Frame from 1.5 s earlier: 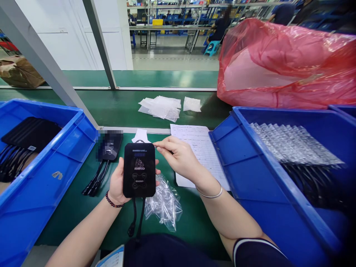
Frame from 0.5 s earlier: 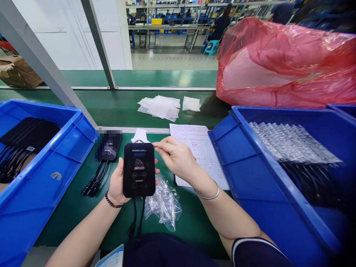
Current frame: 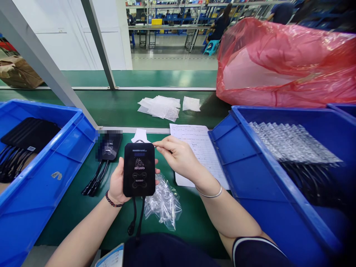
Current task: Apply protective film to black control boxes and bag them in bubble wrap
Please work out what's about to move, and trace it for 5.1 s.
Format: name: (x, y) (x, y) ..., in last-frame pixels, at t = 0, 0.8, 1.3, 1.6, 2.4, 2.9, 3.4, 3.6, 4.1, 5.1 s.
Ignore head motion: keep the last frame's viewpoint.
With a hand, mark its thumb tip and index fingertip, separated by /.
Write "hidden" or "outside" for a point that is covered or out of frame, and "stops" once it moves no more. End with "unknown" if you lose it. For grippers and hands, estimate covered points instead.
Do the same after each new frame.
black control box with cables: (139, 170) (140, 170) (140, 170) (140, 170) (141, 169) (142, 169) (140, 166) (140, 166) (139, 166) (127, 160)
green utility knife: hidden hidden hidden hidden (161, 149) (161, 151) (153, 154) (152, 153) (153, 154) (167, 164)
left hand: (122, 156)/(149, 153) (123, 156)/(148, 154) (123, 156)/(148, 153) (123, 156)/(148, 154) (125, 160)/(147, 156) (129, 161)/(149, 159) (130, 156)/(143, 154) (130, 156)/(146, 156) (129, 154)/(145, 155) (107, 150)/(135, 147)
right hand: (160, 147)/(152, 145) (159, 148)/(151, 146) (160, 147)/(152, 145) (159, 147)/(153, 145) (155, 150)/(158, 149) (156, 151)/(157, 154) (151, 154)/(149, 150) (147, 153)/(146, 152) (146, 152)/(145, 154) (155, 157)/(154, 161)

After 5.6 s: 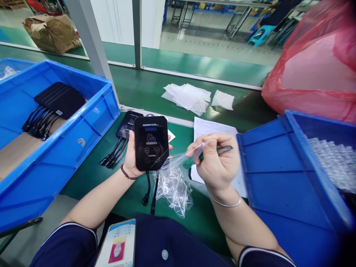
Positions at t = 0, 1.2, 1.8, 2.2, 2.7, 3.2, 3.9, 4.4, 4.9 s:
black control box with cables: (151, 143) (152, 144) (148, 145) (148, 147) (143, 140) (147, 142) (194, 163) (154, 125) (293, 95)
green utility knife: (216, 152) (228, 153) (194, 180) (194, 172) (195, 161) (195, 161) hidden hidden hidden
clear protective film: (179, 159) (215, 166) hidden hidden hidden hidden hidden hidden hidden
bubble wrap bag: hidden hidden hidden hidden hidden (196, 93) (240, 152) (173, 72) (159, 92)
left hand: (132, 129)/(163, 130) (132, 128)/(164, 129) (128, 129)/(161, 129) (127, 130)/(162, 131) (125, 128)/(153, 123) (127, 129)/(155, 126) (180, 128)/(221, 151) (119, 118)/(148, 87) (143, 112)/(133, 86)
right hand: (209, 139)/(206, 144) (237, 130)/(231, 138) (171, 165)/(167, 166) (177, 156)/(178, 149) (183, 128)/(181, 129) (196, 101)/(197, 98) (293, 111)/(259, 108) (174, 198)/(166, 181) (208, 119)/(202, 109)

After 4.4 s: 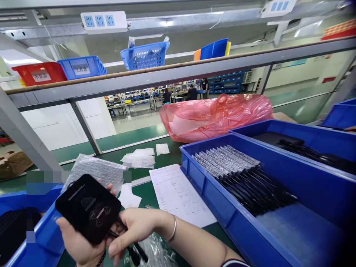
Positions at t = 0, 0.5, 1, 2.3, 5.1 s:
black control box with cables: (89, 208) (150, 158) (147, 160) (111, 196) (202, 168)
bubble wrap bag: (95, 174) (99, 179) (114, 180) (69, 189) (199, 163)
left hand: (59, 218)/(86, 184) (90, 199)/(81, 185) (106, 193)/(104, 180) (67, 192)/(70, 188) unknown
right hand: (112, 263)/(115, 254) (124, 185)/(127, 177) (125, 182)/(133, 186) (118, 227)/(130, 235) (203, 170)/(198, 167)

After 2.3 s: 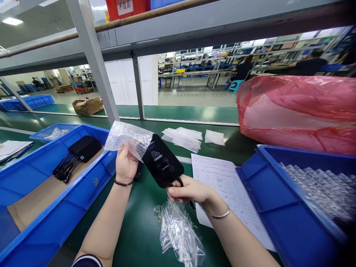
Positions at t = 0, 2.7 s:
black control box with cables: (162, 161) (297, 187)
bubble wrap bag: (128, 139) (295, 179)
right hand: (168, 192)/(173, 203) (300, 192)/(287, 183)

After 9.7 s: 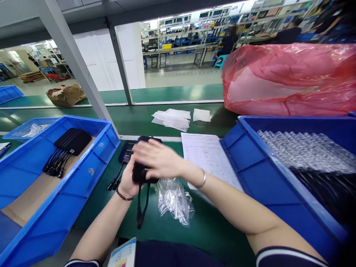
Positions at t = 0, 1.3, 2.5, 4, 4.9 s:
black control box with cables: (146, 159) (154, 142) (166, 133) (195, 126) (192, 128)
right hand: (149, 165)/(139, 145) (152, 166)/(152, 170) (163, 160)/(162, 162) (175, 145)/(177, 146) (176, 144)/(180, 149)

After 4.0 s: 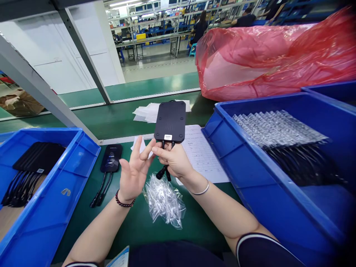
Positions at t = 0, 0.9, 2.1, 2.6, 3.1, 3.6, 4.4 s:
black control box with cables: (171, 122) (169, 125) (163, 119) (157, 145) (157, 147) (155, 149) (168, 111)
left hand: (120, 158)/(141, 136) (125, 162)/(143, 137) (145, 167)/(146, 162) (154, 172)/(154, 175) (155, 175)/(156, 175) (154, 175)/(155, 177) (106, 149)/(131, 140)
right hand: (152, 148)/(156, 148) (153, 146)/(160, 150) (151, 156)/(156, 158) (157, 176)/(161, 177) (159, 174)/(160, 174) (158, 174)/(159, 172) (158, 148)/(161, 146)

